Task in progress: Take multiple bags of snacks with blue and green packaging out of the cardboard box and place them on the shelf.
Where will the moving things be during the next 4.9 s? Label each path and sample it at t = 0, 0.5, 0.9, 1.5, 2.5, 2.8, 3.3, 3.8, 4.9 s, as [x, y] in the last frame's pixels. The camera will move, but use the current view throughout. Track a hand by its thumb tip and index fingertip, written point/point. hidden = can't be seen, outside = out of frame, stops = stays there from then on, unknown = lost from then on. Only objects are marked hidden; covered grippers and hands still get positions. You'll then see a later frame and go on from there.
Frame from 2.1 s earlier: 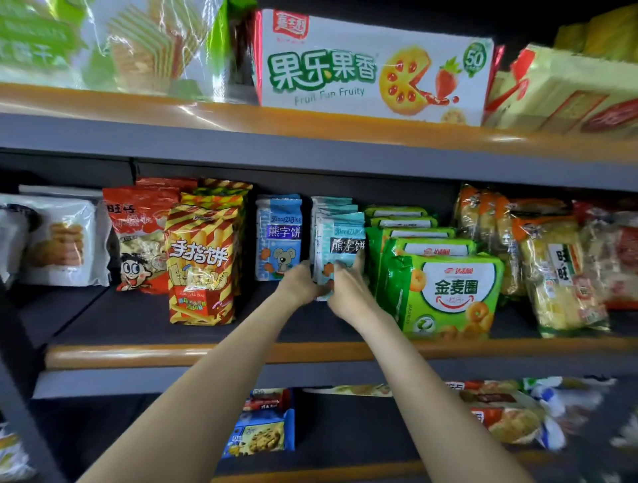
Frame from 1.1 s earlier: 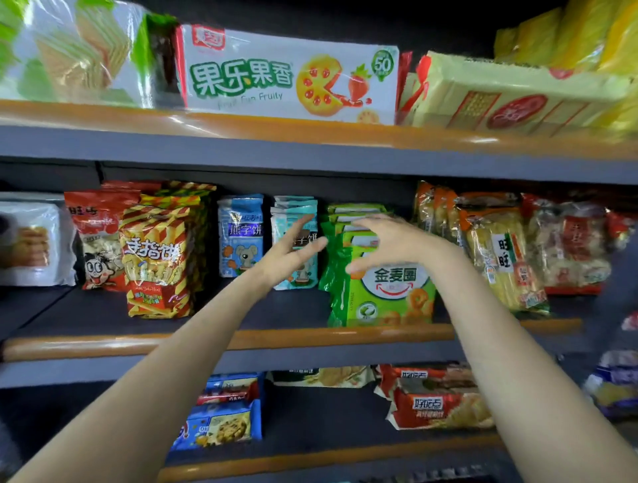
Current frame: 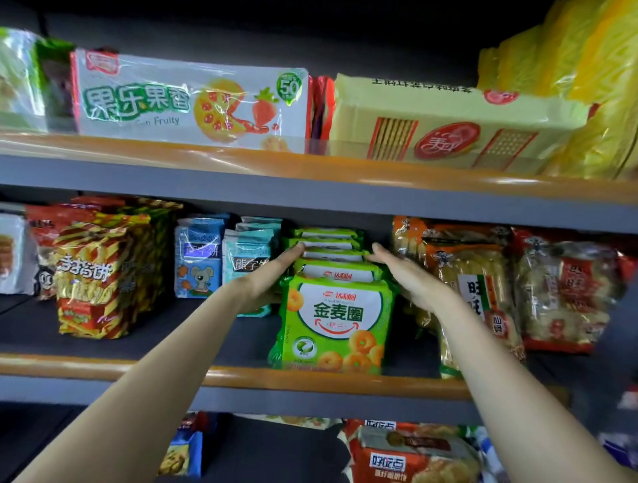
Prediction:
green ring biscuit bag: [334, 326] [335, 327] [335, 325] [332, 326] [322, 313] [325, 317] stops
orange-edged rice cracker stick bag: [478, 307] [478, 307] [478, 307] [478, 307] [478, 307] [478, 307] [467, 306] [450, 283] [437, 276]
left hand: [309, 248]/[311, 258] [325, 237]/[314, 244] [315, 238]/[316, 236] [314, 334]/[317, 269] [307, 319]/[318, 256] [332, 310]/[331, 241] [461, 345]/[452, 269] [432, 322]/[434, 250] [426, 317]/[406, 245]
right hand: [368, 247]/[357, 258] [350, 234]/[356, 236] [363, 241]/[366, 237] [353, 342]/[344, 268] [342, 320]/[341, 253] [356, 314]/[368, 242] [464, 346]/[485, 265] [441, 308]/[479, 243] [430, 301]/[481, 239]

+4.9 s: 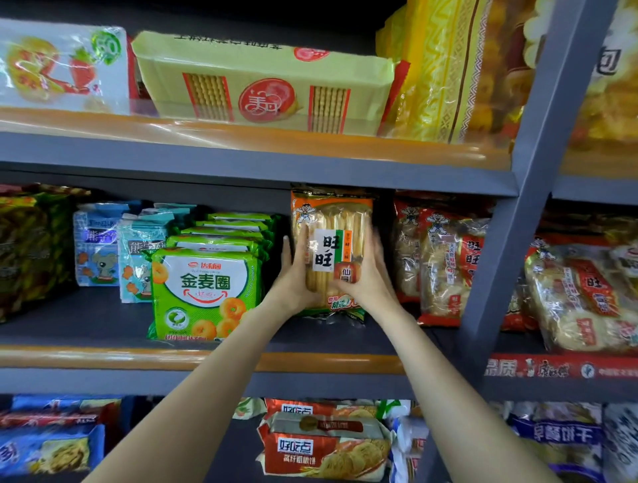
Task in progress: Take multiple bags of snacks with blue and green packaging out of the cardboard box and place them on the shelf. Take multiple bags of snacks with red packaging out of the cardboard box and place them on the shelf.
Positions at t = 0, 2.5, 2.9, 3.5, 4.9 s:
orange-edged rice cracker stick bag: [332, 254] [368, 259] stops
red snow rice cracker bag: [464, 269] hidden [456, 257] stops
red snow rice cracker bag: [583, 297] [561, 295] [551, 292] [549, 283] [529, 269]
right hand: [326, 279]/[371, 215] [512, 261]/[518, 214] [600, 321]/[602, 253] [586, 310]/[602, 249] [550, 316]/[572, 243]

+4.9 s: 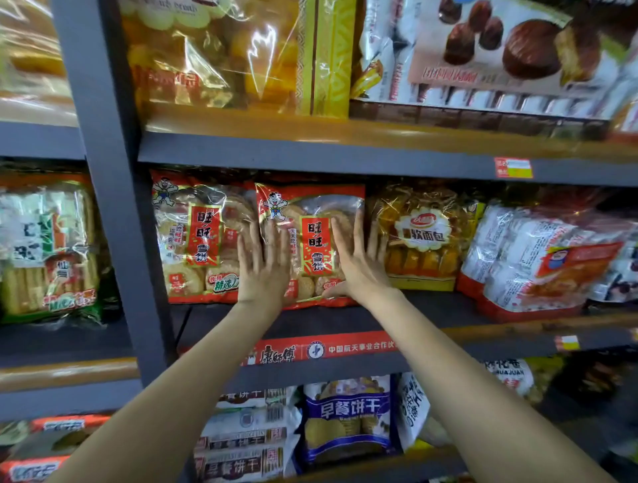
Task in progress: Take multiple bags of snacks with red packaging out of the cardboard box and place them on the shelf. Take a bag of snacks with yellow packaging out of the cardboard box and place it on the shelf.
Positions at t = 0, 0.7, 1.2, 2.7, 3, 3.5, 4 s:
red snow rice cracker bag: [204, 239] [207, 237] [201, 237] [266, 250] stops
left hand: [284, 278]/[276, 222] [242, 279]/[253, 221] [253, 270]/[258, 211] [465, 263]/[462, 218] [518, 297]/[567, 241] [521, 294]/[550, 237] outside
right hand: [321, 293]/[334, 215] [298, 283]/[278, 210] [297, 279]/[282, 210] [512, 246]/[510, 209] [557, 279]/[592, 227] [574, 272]/[598, 228] outside

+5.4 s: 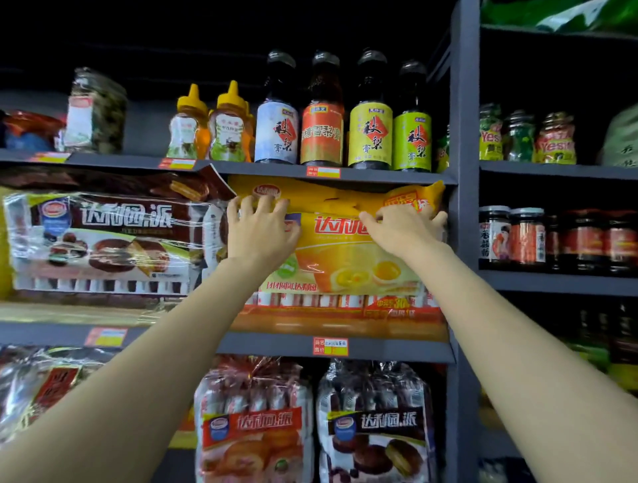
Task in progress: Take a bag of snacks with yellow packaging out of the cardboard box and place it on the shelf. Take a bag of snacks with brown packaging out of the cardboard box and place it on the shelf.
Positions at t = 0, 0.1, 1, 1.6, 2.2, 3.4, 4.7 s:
large yellow custard pie bag: [337, 249] [333, 251] [370, 253] [370, 253] [370, 253] hidden hidden
large brown chocolate pie bag: [115, 239] [115, 239] [147, 239] [150, 236] [188, 239] [188, 239] hidden
left hand: [295, 220]/[283, 205] [272, 236]/[269, 209] [68, 207]/[74, 176] [106, 228]/[106, 175] outside outside outside
right hand: [363, 212]/[379, 225] [356, 209]/[370, 214] [139, 201]/[169, 192] [171, 211]/[193, 188] [53, 223]/[49, 181] outside outside

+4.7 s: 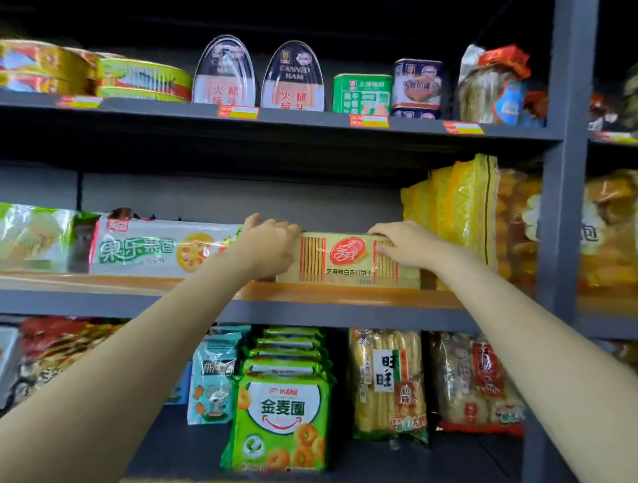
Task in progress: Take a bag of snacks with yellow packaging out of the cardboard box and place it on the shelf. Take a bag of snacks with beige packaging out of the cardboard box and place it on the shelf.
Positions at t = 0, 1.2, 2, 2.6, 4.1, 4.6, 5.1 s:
left hand: [290, 243]/[304, 224] [306, 272]/[310, 228] [301, 239]/[306, 237] [322, 253]/[325, 241] [315, 232]/[324, 230] [338, 248]/[328, 241] [332, 258]/[329, 233]
right hand: [370, 245]/[363, 235] [353, 277]/[350, 238] [354, 240]/[351, 237] [368, 262]/[349, 231] [359, 235]/[342, 231] [339, 216]/[349, 228] [369, 271]/[358, 239]

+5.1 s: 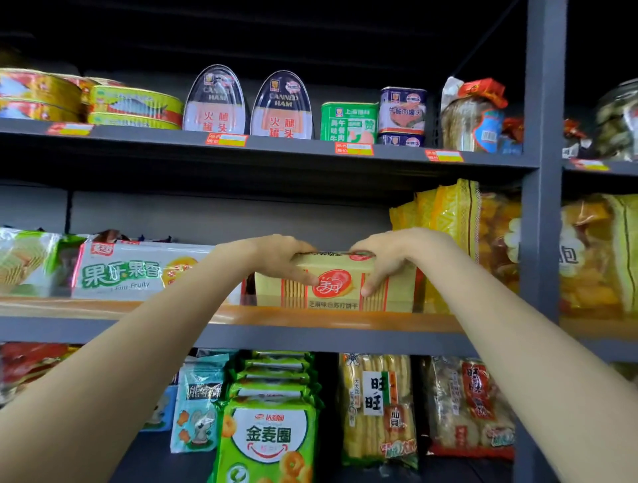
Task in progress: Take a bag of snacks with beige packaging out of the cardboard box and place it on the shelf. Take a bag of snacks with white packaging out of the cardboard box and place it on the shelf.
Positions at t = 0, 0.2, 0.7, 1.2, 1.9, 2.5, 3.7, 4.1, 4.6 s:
white fruit biscuit pack: [158, 271] [158, 271] [158, 271] [158, 271] [158, 271] [158, 271] [162, 274] [168, 274] [173, 274]
left hand: [321, 281]/[319, 255] [329, 281]/[323, 262] [320, 268]/[319, 248] [309, 252]/[315, 246] [287, 250]/[294, 244] [288, 255]/[294, 247] [99, 282]/[117, 227] [113, 282]/[132, 241] [128, 285]/[156, 228]
right hand: [358, 295]/[347, 261] [368, 289]/[368, 265] [355, 268]/[351, 252] [356, 257]/[347, 263] [349, 270]/[342, 244] [358, 269]/[342, 253] [195, 292]/[206, 249] [195, 292]/[202, 251] [189, 296]/[202, 238]

